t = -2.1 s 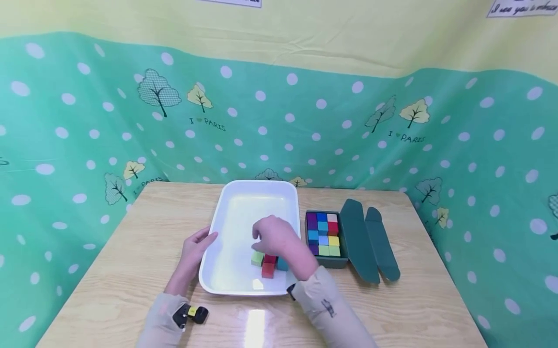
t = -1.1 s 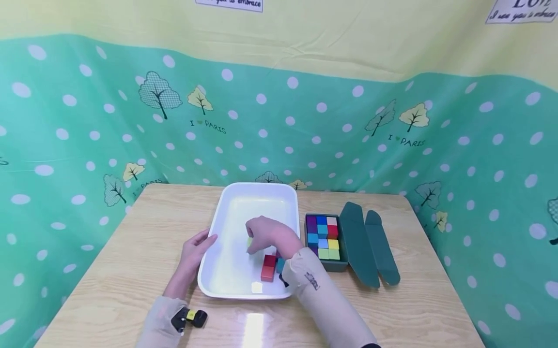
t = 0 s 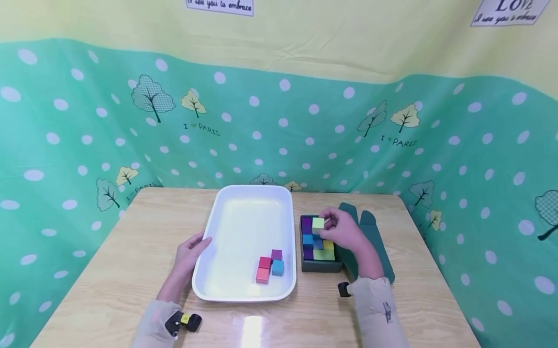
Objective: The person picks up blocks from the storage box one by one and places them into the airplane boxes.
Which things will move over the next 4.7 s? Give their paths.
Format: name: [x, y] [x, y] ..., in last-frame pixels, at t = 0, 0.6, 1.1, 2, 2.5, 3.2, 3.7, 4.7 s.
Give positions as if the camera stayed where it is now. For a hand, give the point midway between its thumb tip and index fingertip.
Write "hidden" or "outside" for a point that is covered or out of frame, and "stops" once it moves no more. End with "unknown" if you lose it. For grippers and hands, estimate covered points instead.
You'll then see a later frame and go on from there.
light green block: [318, 225] [321, 237] stops
right hand: [316, 227] [320, 239] [318, 242] [272, 242] [255, 263] [261, 265] [263, 266] [257, 261]

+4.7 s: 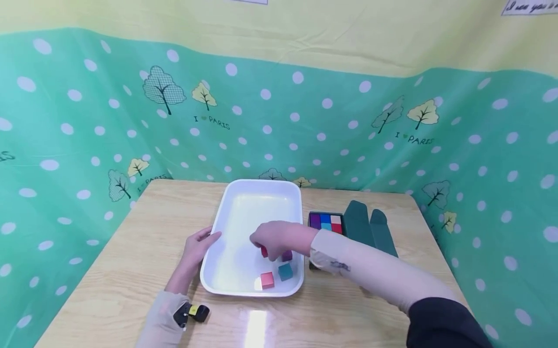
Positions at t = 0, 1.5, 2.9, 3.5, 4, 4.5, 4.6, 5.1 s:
red block: [264, 251] [340, 232] hidden [338, 237] stops
purple block: [287, 256] [287, 256] [287, 256] [287, 256] [279, 247] [271, 239] [274, 233] [304, 234]
right hand: [265, 257] [340, 236] [305, 232] [268, 249] [276, 257] [270, 243] [272, 239] [300, 237]

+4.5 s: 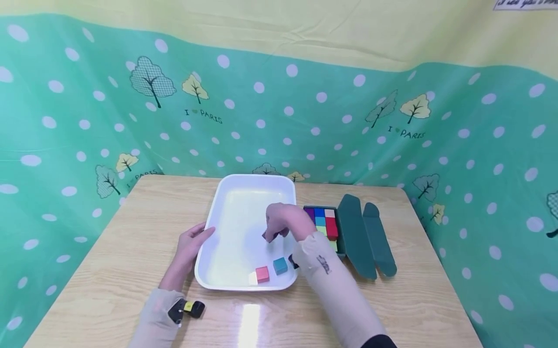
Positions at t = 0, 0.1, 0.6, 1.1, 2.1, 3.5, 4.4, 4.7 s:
purple block: [266, 235] [269, 229] [299, 229] [314, 235] [312, 240] stops
coral pink block: [262, 275] [262, 275] [262, 275] [262, 275] [262, 275] hidden [255, 252] [264, 245]
right hand: [265, 239] [267, 235] [295, 232] [311, 238] [311, 243] [259, 278] [254, 259] [259, 252]

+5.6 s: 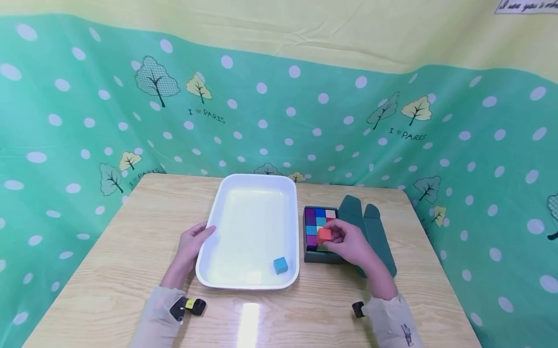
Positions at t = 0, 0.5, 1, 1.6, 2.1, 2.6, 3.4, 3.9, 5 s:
teal block: [280, 265] [280, 265] [280, 265] [280, 265] [280, 265] [283, 268] [277, 245] [321, 236] [336, 242]
right hand: [320, 238] [324, 243] [323, 245] [322, 244] [274, 252] [276, 267] [273, 251] [316, 239] [334, 244]

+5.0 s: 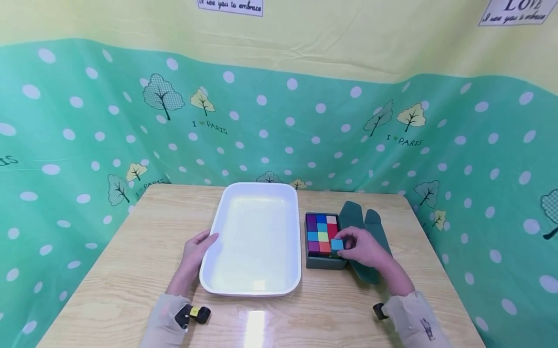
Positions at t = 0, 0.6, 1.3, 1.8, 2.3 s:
dark green cardboard box: [341, 244] [341, 244] [341, 238] [351, 235] [381, 227]
right hand: [335, 247] [334, 248] [322, 262] [329, 261] [361, 250]

